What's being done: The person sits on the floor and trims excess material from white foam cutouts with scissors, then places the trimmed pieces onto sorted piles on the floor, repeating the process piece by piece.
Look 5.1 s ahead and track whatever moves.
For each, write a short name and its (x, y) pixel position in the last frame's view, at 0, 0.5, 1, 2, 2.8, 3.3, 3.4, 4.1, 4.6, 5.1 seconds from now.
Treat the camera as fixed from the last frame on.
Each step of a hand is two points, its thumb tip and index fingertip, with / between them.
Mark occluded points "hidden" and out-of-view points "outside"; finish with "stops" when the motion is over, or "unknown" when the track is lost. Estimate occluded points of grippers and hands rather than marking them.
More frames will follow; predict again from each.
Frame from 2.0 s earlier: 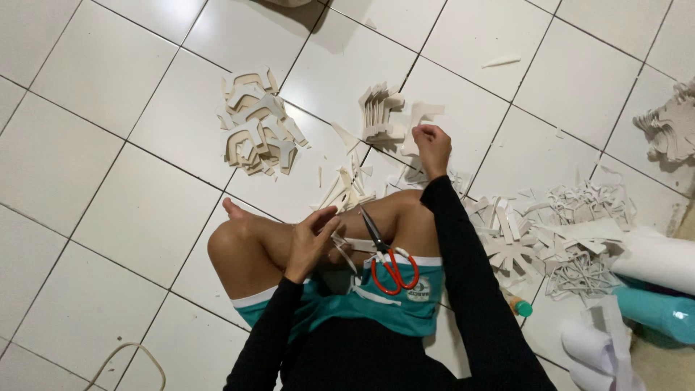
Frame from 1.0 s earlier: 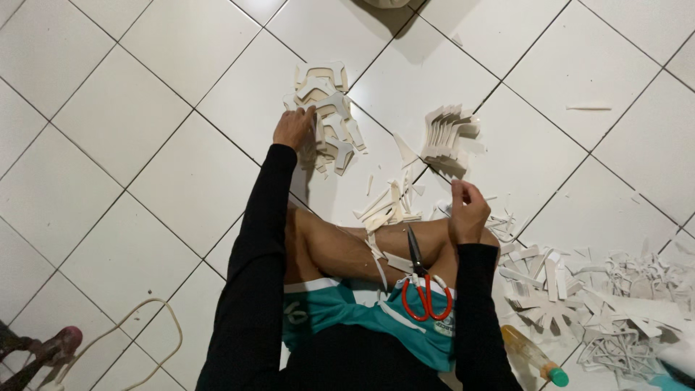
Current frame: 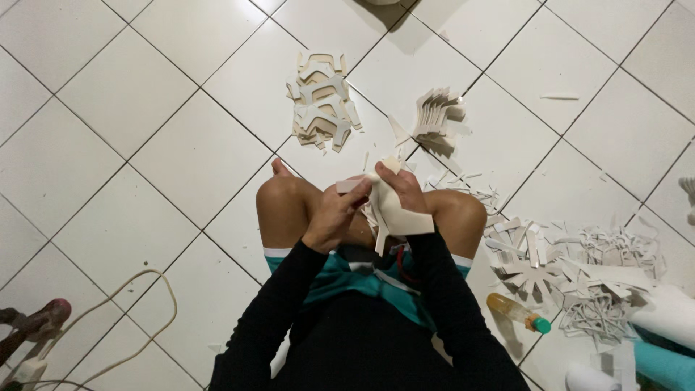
white foam cutout: (389, 204) (362, 174) (359, 194) (378, 177) (473, 134) (470, 122) (462, 126) (442, 120) (445, 127) hidden
white foam cutout: hidden hidden hidden hidden (325, 122) (325, 122) (325, 122) (325, 122) (325, 122) (361, 125)
left hand: (366, 181)/(374, 177) (366, 193)/(335, 161) (364, 171)/(365, 175) (358, 161)/(364, 153) (370, 208)/(374, 203) (347, 208)/(350, 204) (359, 190)/(358, 182) (422, 128)/(417, 102) (379, 144)/(378, 133) (364, 130)/(371, 109)
right hand: (382, 163)/(372, 174) (394, 167)/(394, 150) (383, 190)/(373, 178) (368, 197)/(368, 193) (457, 141)/(462, 140) (462, 127)/(466, 127) (457, 130)/(462, 130) (426, 128)/(429, 126) (455, 139)/(459, 142) (390, 186)/(398, 178)

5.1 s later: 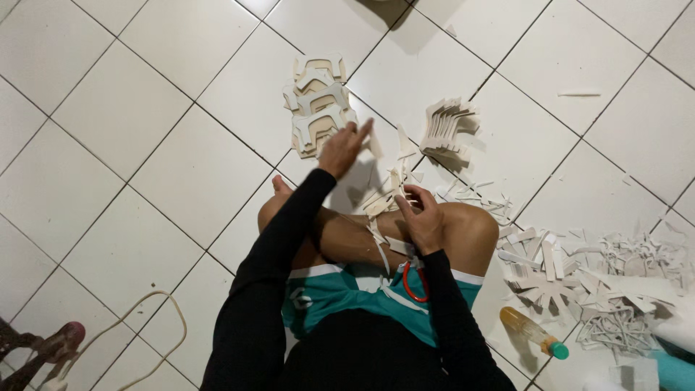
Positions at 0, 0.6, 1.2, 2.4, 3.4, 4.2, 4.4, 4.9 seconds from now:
white foam cutout: (364, 136) (397, 234) (371, 182) (388, 212) (492, 142) (461, 131) (461, 127) hidden
left hand: (368, 137)/(374, 114) (375, 203)/(387, 200) (353, 201)/(333, 178) (380, 208)/(374, 188) outside outside/(558, 374) (468, 212)/(459, 193) (322, 103)/(330, 73)
right hand: (397, 196)/(405, 187) (396, 192)/(392, 196) (406, 186)/(405, 174) (391, 211)/(388, 202) (478, 146)/(482, 145) (466, 117)/(458, 129) (502, 124)/(483, 134) (422, 204)/(422, 200)

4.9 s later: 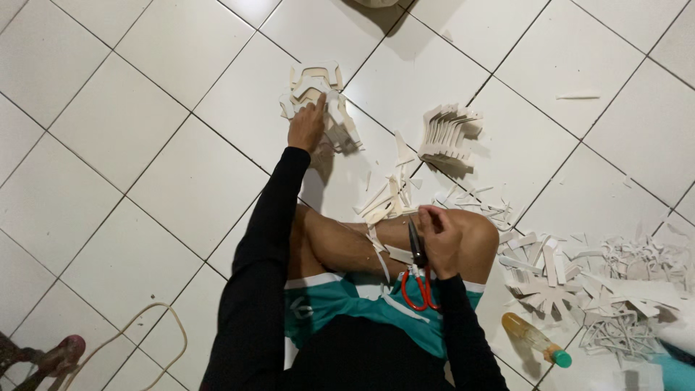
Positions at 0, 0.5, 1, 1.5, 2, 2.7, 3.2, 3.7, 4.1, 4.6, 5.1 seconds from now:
white foam cutout: (320, 113) (389, 226) (385, 204) (368, 218) (367, 227) (385, 199) (414, 186) (490, 146) (458, 133) (463, 128) hidden
white foam cutout: hidden hidden hidden hidden hidden hidden (315, 135) (315, 135) (315, 135) (315, 131) (388, 207)
left hand: (319, 110)/(327, 80) (370, 210)/(373, 201) (347, 195)/(359, 185) (385, 216)/(366, 189) (374, 201)/(372, 203) (368, 182)/(368, 173) (386, 214)/(388, 210) (377, 216)/(380, 206) (350, 219)/(353, 213) (324, 126)/(322, 107) (377, 195)/(386, 169)
right hand: (421, 211)/(421, 206) (382, 202)/(381, 201) (419, 183)/(378, 186) (388, 204)/(387, 190) (389, 215)/(380, 208) (374, 218)/(381, 206) (403, 201)/(404, 197) (474, 152)/(477, 156) (445, 135)/(448, 141) (505, 148)/(487, 153) (386, 204)/(394, 186)

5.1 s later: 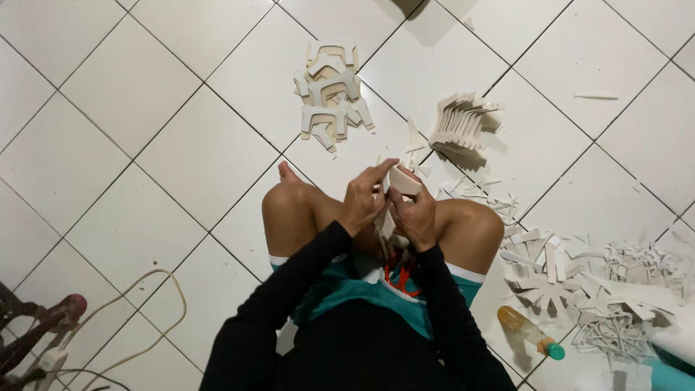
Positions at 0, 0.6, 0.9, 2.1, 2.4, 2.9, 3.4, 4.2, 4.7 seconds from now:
white foam cutout: (395, 190) (397, 234) (406, 228) (382, 212) (398, 196) (402, 181) (430, 168) (475, 128) (478, 123)
left hand: (384, 180)/(395, 154) (380, 195)/(390, 191) (376, 189)/(387, 192) (395, 187)/(393, 189) (392, 194)/(389, 171) (370, 172)/(378, 155) (399, 201)/(403, 198) (378, 198)/(379, 190) (332, 106)/(341, 85)
right hand: (392, 190)/(401, 172) (397, 184)/(400, 182) (405, 167)/(395, 172) (404, 201)/(398, 189) (400, 202)/(397, 188) (388, 201)/(391, 194) (412, 200)/(415, 189) (466, 139)/(464, 134) (470, 175)/(469, 174)

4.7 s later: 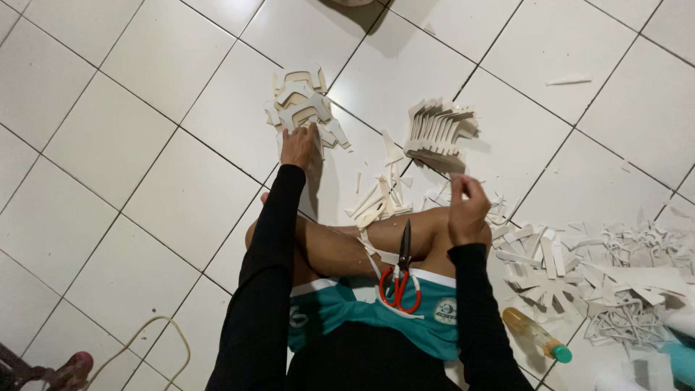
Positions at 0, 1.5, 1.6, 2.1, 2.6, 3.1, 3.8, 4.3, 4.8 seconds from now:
white foam cutout: (301, 130) (369, 223) (353, 227) (355, 239) (375, 226) (378, 194) (358, 146) (383, 126) (534, 144)
stack of folded foam cutouts: (437, 128) (437, 128) (437, 128) (437, 128) (437, 128) (437, 128) (438, 124) (467, 129) (467, 133)
left hand: (310, 128)/(315, 106) (368, 226)/(346, 199) (372, 215)/(357, 193) (366, 202)/(369, 201) (364, 208)/(361, 191) (356, 203)/(361, 196) (356, 170)/(354, 166) (383, 145)/(380, 147) (460, 176)/(451, 154)
right hand: (456, 178)/(455, 177) (386, 196)/(386, 182) (381, 204)/(379, 193) (383, 217)/(373, 209) (372, 209)/(372, 198) (373, 210)/(372, 205) (401, 144)/(400, 136) (423, 146)/(428, 136) (500, 158)/(503, 160)

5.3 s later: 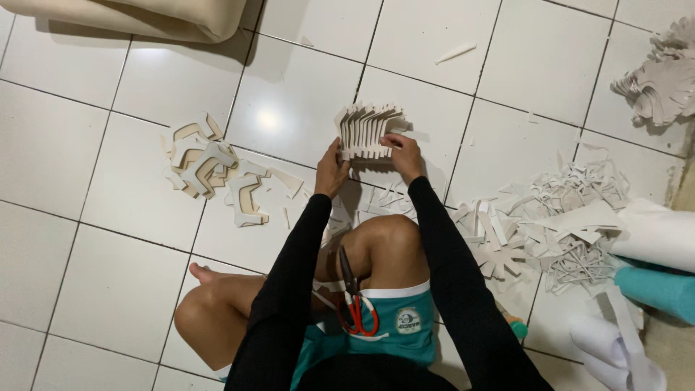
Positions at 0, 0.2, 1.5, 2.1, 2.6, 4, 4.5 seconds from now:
white foam cutout: (239, 194) (239, 194) (310, 246) (319, 239) (295, 233) (303, 262) (308, 232)
left hand: (350, 157)/(339, 128) (326, 158)/(319, 129) (292, 224)/(294, 209) (277, 245)/(289, 225) (310, 266)/(263, 254) (295, 264)/(286, 239) (278, 247)/(283, 225)
right hand: (376, 130)/(378, 129) (382, 123)/(382, 127) (305, 217)/(306, 206) (325, 202)/(307, 216) (326, 217)/(325, 195) (307, 253)/(301, 242) (309, 234)/(312, 228)

